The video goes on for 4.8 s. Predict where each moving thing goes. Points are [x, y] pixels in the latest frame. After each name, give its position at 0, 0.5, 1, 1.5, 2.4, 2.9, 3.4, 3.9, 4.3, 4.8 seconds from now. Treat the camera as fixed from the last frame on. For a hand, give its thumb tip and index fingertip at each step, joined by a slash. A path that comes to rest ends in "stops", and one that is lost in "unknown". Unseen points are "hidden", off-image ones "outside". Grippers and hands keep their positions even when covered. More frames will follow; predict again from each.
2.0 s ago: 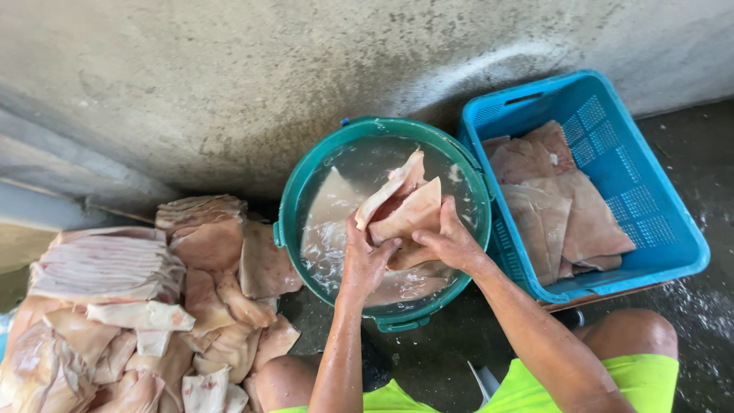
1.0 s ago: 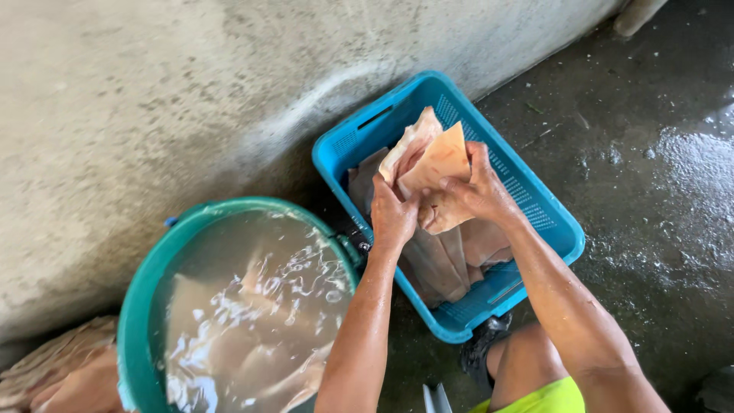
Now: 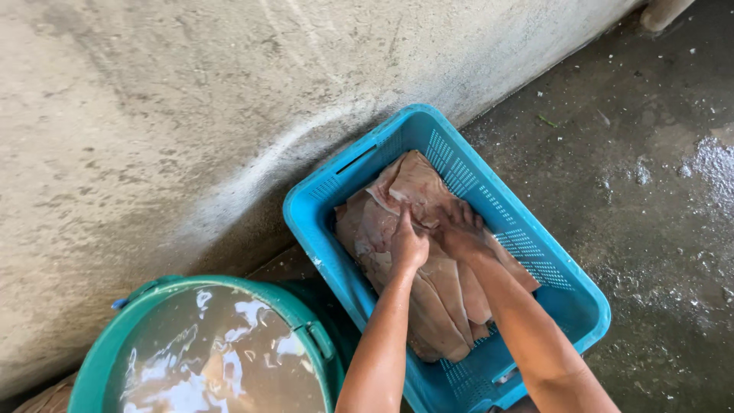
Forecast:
bunch of pale pork skin pieces: hidden hidden outside [185, 409] outside outside outside outside outside [229, 410]
left hand: [426, 229]/[404, 200] [356, 258]/[317, 219] [190, 410]/[146, 400] [178, 407]/[176, 389] outside/[174, 401] outside/[144, 411] [194, 408]/[200, 385] outside/[179, 400] outside/[197, 390] outside/[192, 394]
right hand: [433, 231]/[439, 207] [361, 257]/[349, 228] [199, 410]/[190, 366] [221, 399]/[216, 369] outside/[239, 399] outside/[215, 392] [238, 400]/[217, 351] [190, 396]/[195, 371] outside/[165, 395] [245, 341]/[281, 297]

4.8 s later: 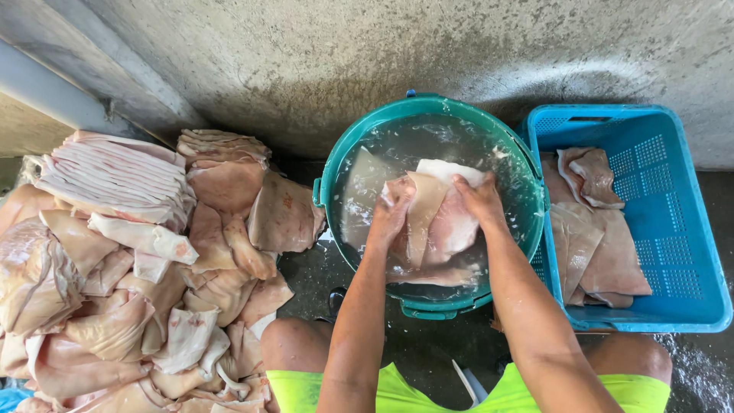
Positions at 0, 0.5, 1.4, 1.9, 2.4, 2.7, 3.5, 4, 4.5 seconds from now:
bunch of pale pork skin pieces: [434, 210] [440, 197] [429, 190] [478, 178] [544, 181] [650, 179] [599, 181] [540, 178] [556, 177]
left hand: [411, 192]/[407, 185] [412, 196]/[403, 176] [424, 195]/[414, 174] [466, 199]/[465, 170] [531, 202]/[531, 171] [624, 202]/[627, 172] [597, 191]/[580, 177] [569, 195]/[552, 165] [623, 176]/[616, 140]
right hand: [455, 181]/[487, 174] [491, 153]/[495, 136] [446, 194]/[449, 174] [489, 200]/[486, 169] [554, 203]/[555, 175] [655, 207]/[659, 169] [619, 190]/[613, 175] [561, 201]/[573, 182] [609, 180]/[617, 161]

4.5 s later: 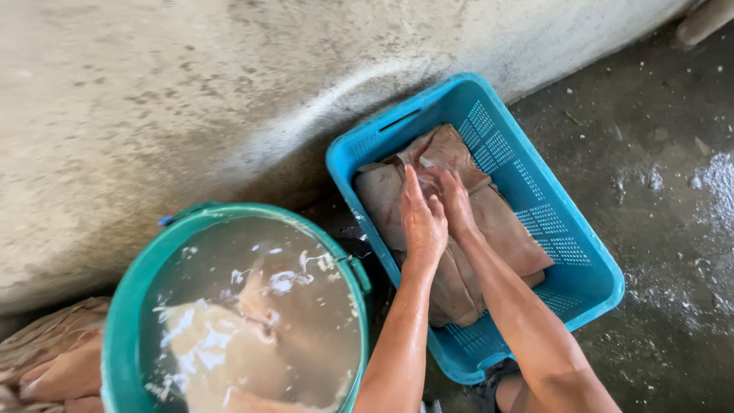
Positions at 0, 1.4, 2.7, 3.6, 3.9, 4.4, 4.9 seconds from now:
bunch of broad pale pork skin sheets: [226, 350] [242, 345] [256, 293] [243, 321] [271, 314] [206, 320] [209, 355]
left hand: [435, 196]/[405, 164] [201, 347]/[207, 340] [228, 317]/[192, 316] [176, 331]/[204, 314] [244, 324]/[233, 310] [185, 345]/[176, 335] [156, 385]/[147, 371]
right hand: [433, 194]/[430, 171] [246, 369]/[248, 343] [273, 285]/[280, 278] [219, 315]/[234, 303] [234, 339]/[252, 273] [214, 343]/[235, 309] [218, 362]/[236, 333]

